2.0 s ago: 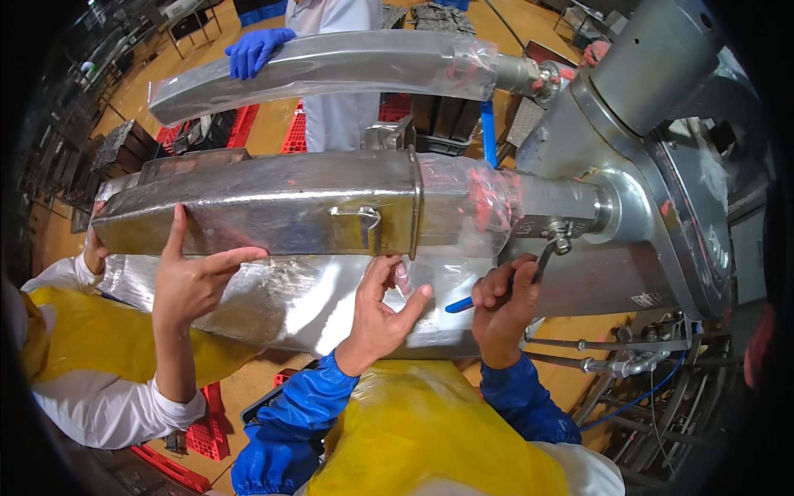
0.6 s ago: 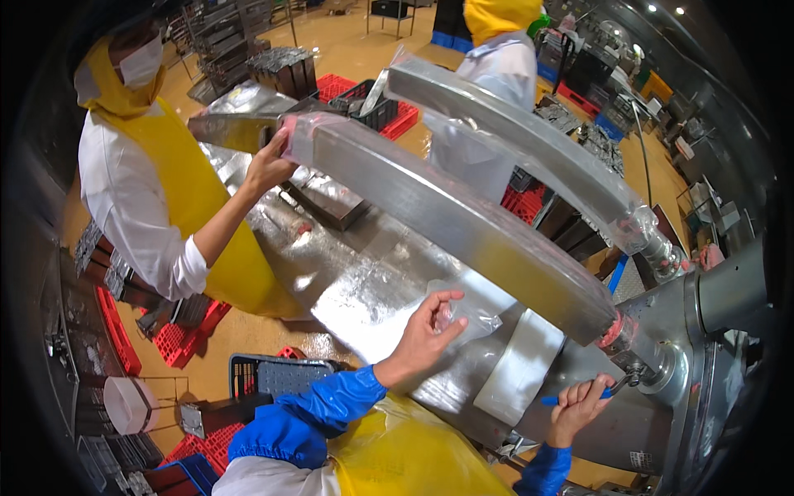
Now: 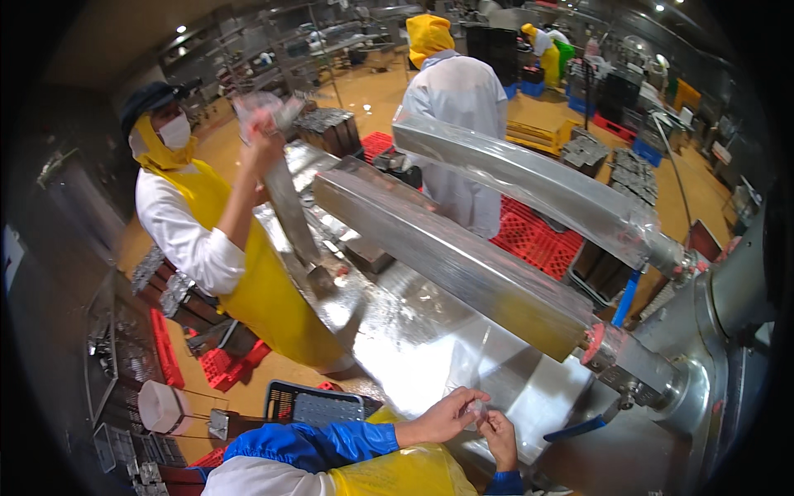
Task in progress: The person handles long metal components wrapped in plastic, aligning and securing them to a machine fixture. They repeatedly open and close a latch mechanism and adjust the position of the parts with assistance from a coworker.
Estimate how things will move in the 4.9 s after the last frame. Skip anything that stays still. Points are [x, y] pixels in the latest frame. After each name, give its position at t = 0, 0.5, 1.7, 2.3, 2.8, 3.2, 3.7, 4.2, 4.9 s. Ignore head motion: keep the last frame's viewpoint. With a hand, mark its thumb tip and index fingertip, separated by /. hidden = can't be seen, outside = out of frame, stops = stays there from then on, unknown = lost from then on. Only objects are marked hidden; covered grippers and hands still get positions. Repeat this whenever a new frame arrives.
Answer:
clear plastic sleeve bag: [476, 399] [443, 352] [392, 236] [464, 265] stops
left hand: [477, 412]/[488, 395] [417, 358]/[423, 361] [459, 285]/[456, 278] [577, 373]/[577, 369] [525, 374]/[558, 326] [509, 323]/[541, 286] [509, 326]/[540, 284] [517, 328]/[541, 289] [541, 317]/[552, 283]
right hand: [481, 421]/[481, 416] [463, 331]/[463, 333] [506, 278]/[496, 279] [510, 438]/[502, 437] [478, 421]/[479, 422] [474, 412]/[477, 412] [553, 289]/[569, 282] [555, 256]/[581, 250] [508, 293]/[520, 279]

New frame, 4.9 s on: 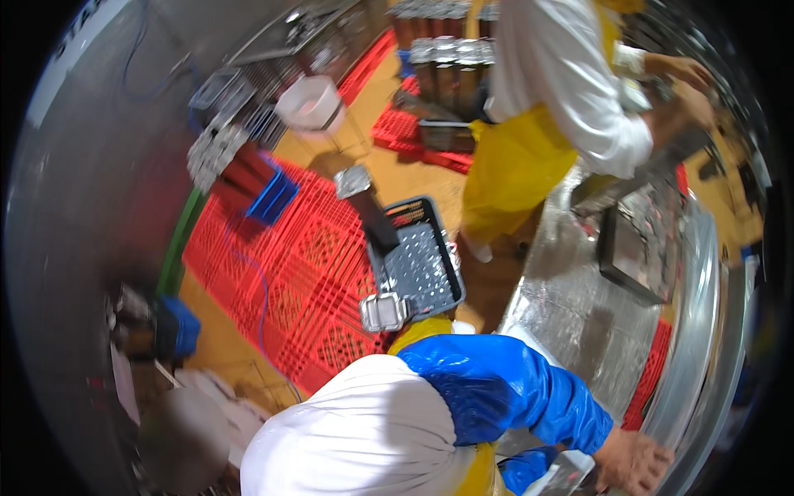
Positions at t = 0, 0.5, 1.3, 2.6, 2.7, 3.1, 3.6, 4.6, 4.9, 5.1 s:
left hand: [610, 488]/[637, 494] outside [612, 493]/[662, 478] outside/[640, 488] outside/[637, 494] outside/[640, 482] outside/[653, 490] outside/[632, 494] outside outside
right hand: [613, 418]/[623, 420] [588, 448]/[594, 446] [567, 438]/[564, 436] [400, 451]/[395, 447] [394, 448]/[388, 444] [372, 448]/[365, 444] unknown

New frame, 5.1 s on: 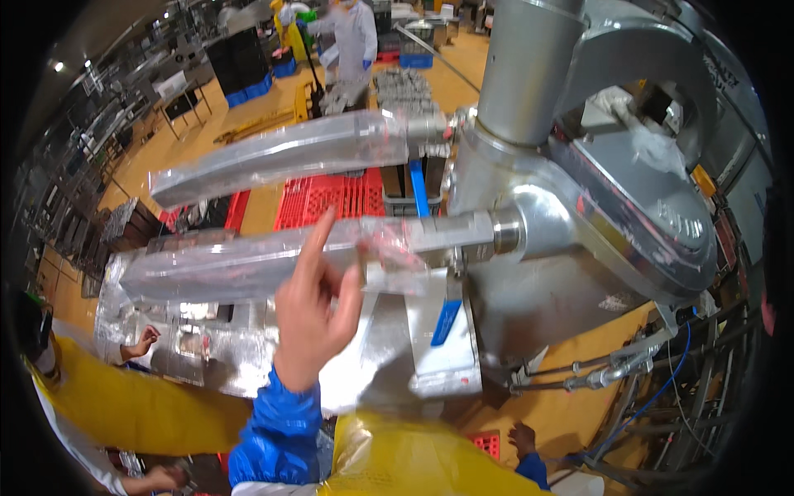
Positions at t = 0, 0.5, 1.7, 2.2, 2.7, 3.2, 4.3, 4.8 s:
blue valve lever: [445, 322] [445, 322] [445, 322] [445, 322] [445, 322] [438, 323] [428, 318] [446, 324]
clear plastic sleeve bag: hidden hidden [336, 357] [337, 374] [316, 346] [312, 334] [309, 339] [318, 336]
left hand: [354, 280]/[330, 229] [472, 387]/[478, 362] [313, 415]/[307, 410] [303, 383]/[302, 393] [298, 351]/[294, 346] [291, 308]/[285, 309] [293, 323]/[265, 304] [307, 319]/[281, 302]
right hand: [519, 421]/[515, 425] [493, 400]/[490, 405] [337, 393]/[341, 385] [332, 371]/[337, 370] [463, 313]/[449, 308] [454, 298]/[447, 296] [452, 165]/[465, 149] [467, 305]/[453, 310]

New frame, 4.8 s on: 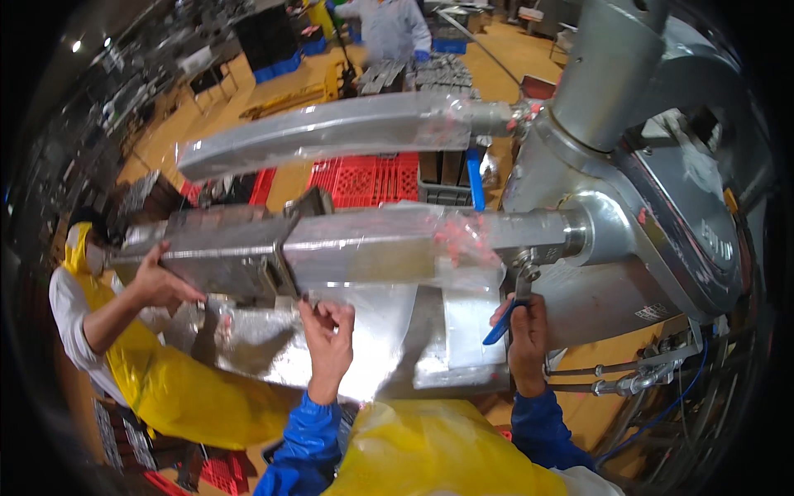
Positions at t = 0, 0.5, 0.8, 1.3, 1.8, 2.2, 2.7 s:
blue valve lever: [501, 324] [499, 316] [499, 316] [499, 316] [506, 320] [514, 336] [411, 239]
clear plastic sleeve bag: [354, 325] [348, 306] [312, 282] [359, 323] [376, 326] [349, 350] [387, 318]
left hand: [349, 309]/[320, 289] [320, 295]/[301, 284] [293, 276]/[285, 265] [337, 312]/[345, 308] [376, 341]/[366, 322] [346, 370]/[341, 358] [373, 329]/[372, 317]
right hand: [525, 305]/[507, 308] [551, 181]/[550, 152] [700, 387]/[703, 385] outside [528, 317]/[515, 298] [509, 334]/[494, 326] outside

